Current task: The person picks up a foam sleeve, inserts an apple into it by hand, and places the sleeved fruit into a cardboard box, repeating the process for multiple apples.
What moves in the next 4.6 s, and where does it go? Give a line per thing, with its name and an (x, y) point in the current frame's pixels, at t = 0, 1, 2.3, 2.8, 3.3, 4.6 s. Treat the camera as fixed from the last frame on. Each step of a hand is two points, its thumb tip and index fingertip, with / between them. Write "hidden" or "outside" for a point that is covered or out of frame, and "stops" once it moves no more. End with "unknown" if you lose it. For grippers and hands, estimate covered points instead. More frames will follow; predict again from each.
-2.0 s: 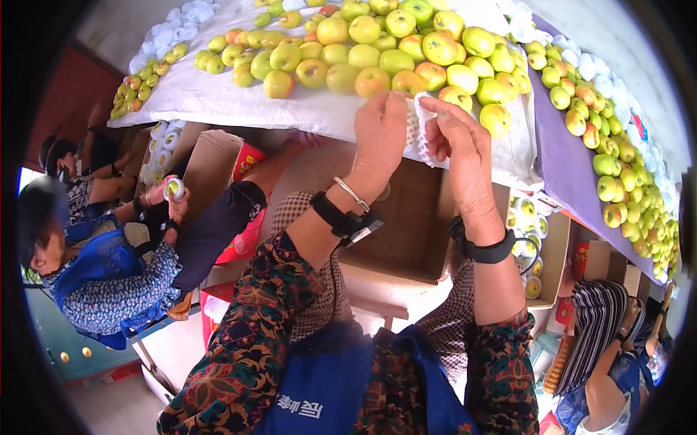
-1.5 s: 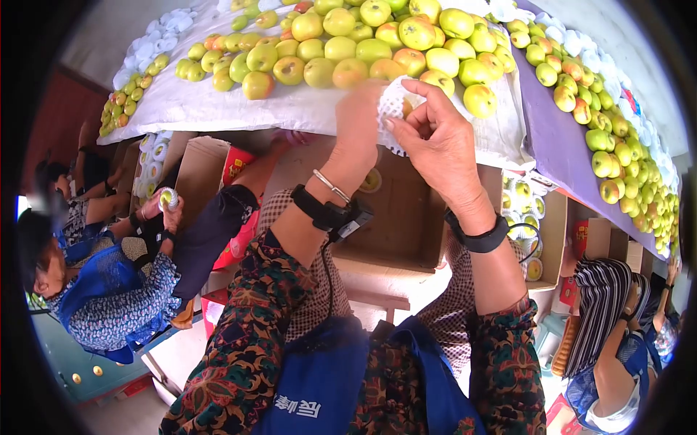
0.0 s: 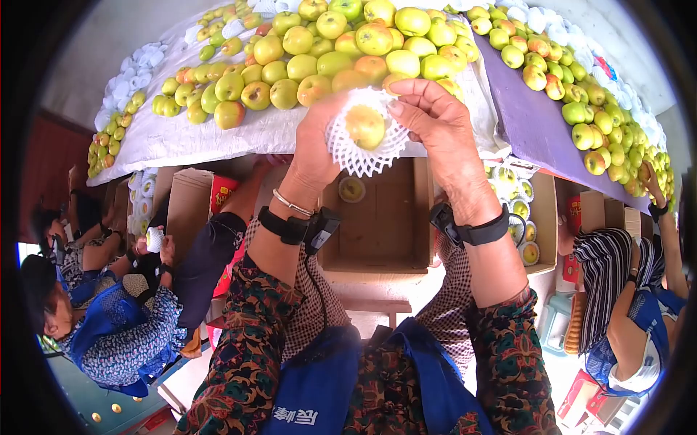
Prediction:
white foam net sleeve: (366, 135) (343, 121) (370, 121) (371, 120) (362, 122) (370, 134)
yellow-green apple with red blush: (365, 126) (342, 110) (360, 114) (361, 112) (353, 114) (362, 134)
left hand: (336, 95)/(368, 91) (308, 99)/(336, 82) (346, 93)/(363, 88) (339, 90)/(357, 86) (330, 90)/(352, 86) (349, 102)/(373, 101)
right hand: (390, 108)/(391, 95) (367, 134)/(371, 132) (409, 104)/(400, 104) (397, 116)/(396, 112) (389, 116)/(385, 117) (399, 113)/(395, 118)

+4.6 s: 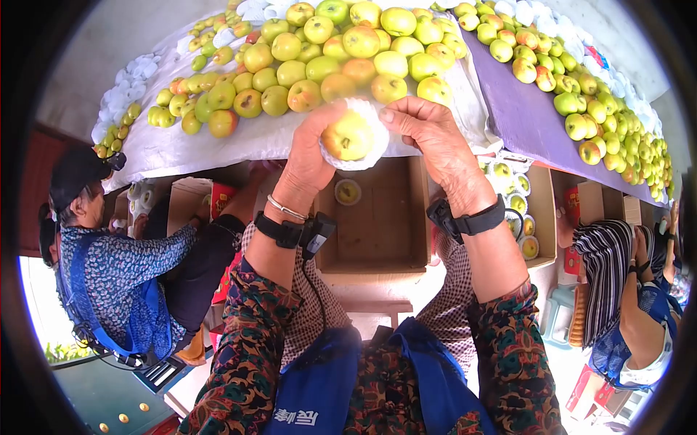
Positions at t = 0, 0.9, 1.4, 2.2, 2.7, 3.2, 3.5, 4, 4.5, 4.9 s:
white foam net sleeve: (356, 135) (349, 128) (343, 130) (325, 121) (331, 119) (329, 119) (335, 119) (325, 120) (337, 121) (355, 121)
yellow-green apple with red blush: (348, 136) (342, 127) (335, 126) (315, 116) (326, 118) (324, 117) (329, 115) (319, 115) (332, 117) (353, 119)
left hand: (334, 105)/(358, 102) (324, 99)/(346, 95) (323, 101)/(342, 98) (296, 100)/(317, 94) (302, 98)/(316, 92) (300, 101)/(312, 95) (302, 101)/(311, 98) (292, 96)/(309, 92) (302, 95)/(324, 89) (307, 97)/(329, 92)
right hand: (383, 113)/(380, 118) (383, 112)/(377, 126) (373, 113)/(367, 129) (368, 128)/(367, 123) (354, 133)/(360, 131) (353, 132)/(354, 127) (354, 133)/(355, 133) (352, 129)/(359, 129) (341, 146)/(362, 87) (347, 147)/(373, 76)

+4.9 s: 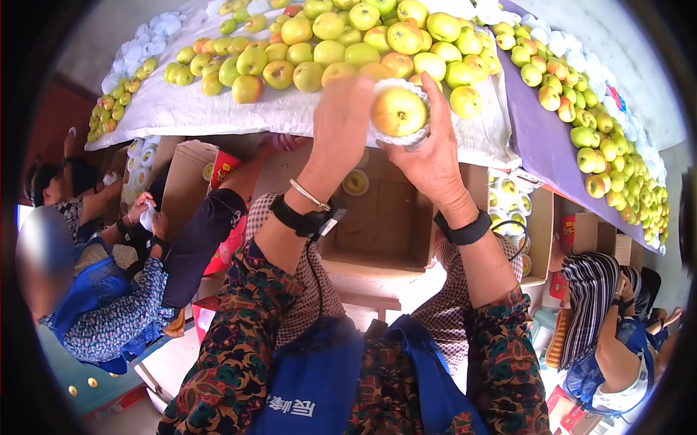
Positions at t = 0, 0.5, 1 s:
white foam net sleeve: (400, 114) (388, 124) (371, 168)
yellow-green apple with red blush: (399, 112) (389, 122) (374, 164)
left hand: (359, 79)/(377, 79) (386, 108)/(388, 102) (361, 136)/(364, 121)
right hand: (386, 138)/(427, 75) (375, 148)/(402, 94) (367, 189)/(371, 134)

